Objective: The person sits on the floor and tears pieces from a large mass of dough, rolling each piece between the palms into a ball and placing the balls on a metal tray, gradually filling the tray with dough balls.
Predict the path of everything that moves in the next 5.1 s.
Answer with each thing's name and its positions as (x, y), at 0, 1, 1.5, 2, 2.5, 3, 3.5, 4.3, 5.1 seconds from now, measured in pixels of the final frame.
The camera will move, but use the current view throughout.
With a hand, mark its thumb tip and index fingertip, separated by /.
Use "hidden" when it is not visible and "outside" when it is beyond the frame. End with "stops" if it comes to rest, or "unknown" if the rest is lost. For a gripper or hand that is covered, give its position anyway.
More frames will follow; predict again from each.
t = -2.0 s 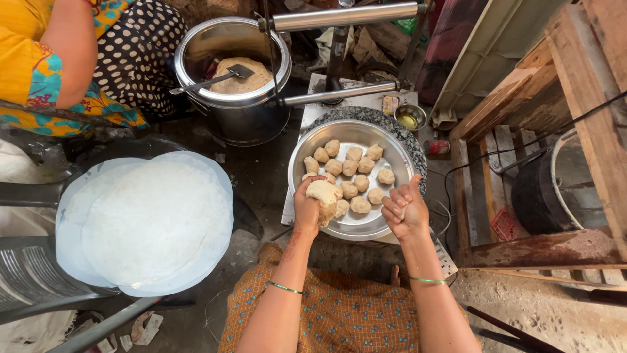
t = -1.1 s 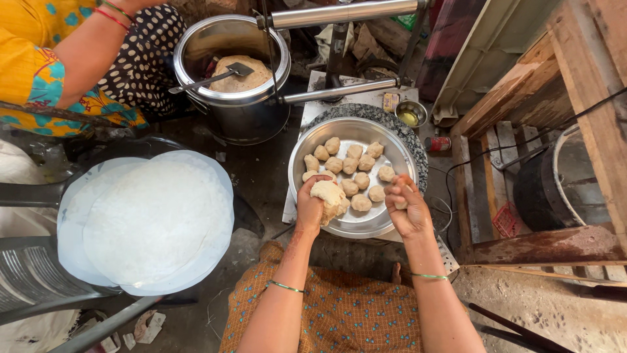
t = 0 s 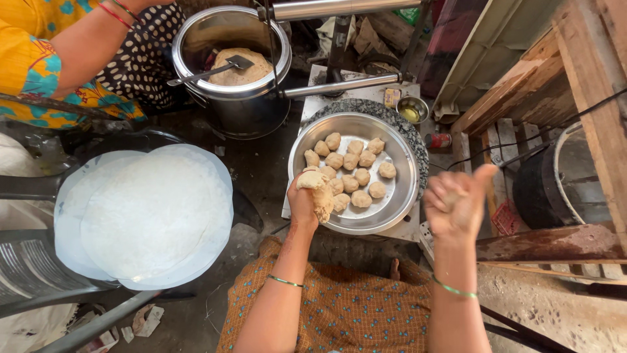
large lump of dough: (317, 192) (346, 196) (358, 216) (359, 217) (306, 175) (302, 177) (301, 179) (345, 192) (344, 193)
small dough ball: (452, 200) (392, 186) stops
small dough ball: hidden hidden hidden hidden (520, 241) (422, 194) (405, 194) (364, 202) (391, 204)
left hand: (312, 180)/(317, 167) (352, 190)/(350, 171) (366, 244)/(366, 178) (369, 219)/(368, 202) (316, 181)/(300, 166) (318, 180)/(305, 163) (315, 184)/(305, 167) (367, 210)/(350, 176) (348, 197)/(344, 181)
right hand: (494, 172)/(465, 199) (371, 186)/(348, 185) (371, 185)/(375, 189) (360, 190)/(375, 201) (575, 240)/(515, 229) (434, 173)/(421, 178) (403, 183)/(404, 176) (374, 181)/(368, 171) (362, 200)/(375, 171)

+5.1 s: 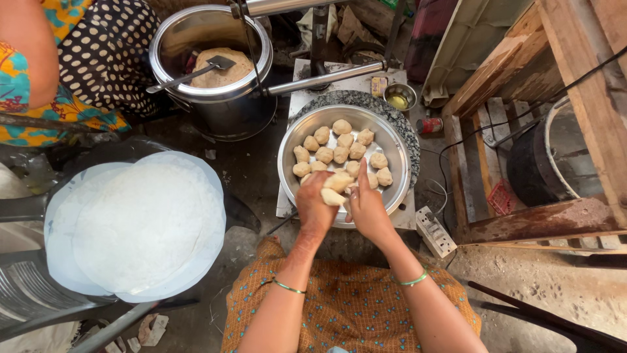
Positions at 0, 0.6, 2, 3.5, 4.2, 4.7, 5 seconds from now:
large lump of dough: (336, 187) (286, 183) (287, 184) (292, 186) (338, 189) (321, 205) (342, 187)
small dough ball: (385, 194) (405, 194) (400, 197) (380, 148) (375, 146) stops
left hand: (340, 191)/(335, 175) (295, 174)/(286, 167) (282, 174)/(284, 170) (281, 173)/(283, 169) (339, 177)/(306, 153) (270, 170)/(293, 188) (320, 182)/(314, 147)
right hand: (354, 193)/(366, 163) (421, 159)/(413, 185) (410, 156)/(402, 175) (390, 155)/(406, 130) (361, 177)/(346, 174) (330, 196)/(329, 194) (362, 179)/(348, 175)

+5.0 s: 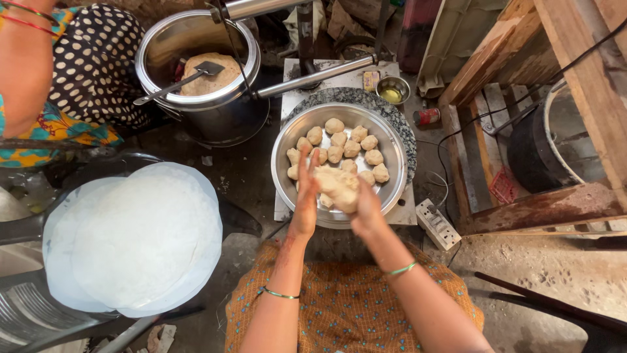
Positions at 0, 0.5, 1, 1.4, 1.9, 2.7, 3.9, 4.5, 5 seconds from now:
large lump of dough: (338, 187) (344, 196) (348, 196) (354, 196) (356, 200) (362, 196) (373, 192) (378, 189) (413, 175)
small piece of dough: hidden hidden hidden hidden hidden hidden (329, 194) (340, 195) (304, 194)
left hand: (314, 184)/(307, 149) (332, 204)/(329, 168) (332, 204)/(332, 203) (359, 213)/(333, 188) (355, 223)/(358, 223) (355, 210)/(358, 216) (354, 212)/(350, 204) (348, 183)/(351, 180) (279, 169)/(296, 182)
right hand: (359, 177)/(345, 174) (348, 180)/(349, 181) (353, 179)/(351, 181) (362, 174)/(358, 175) (358, 174)/(356, 180) (371, 169)/(367, 171) (384, 169)/(374, 169) (391, 170)/(378, 168) (429, 164)/(417, 159)

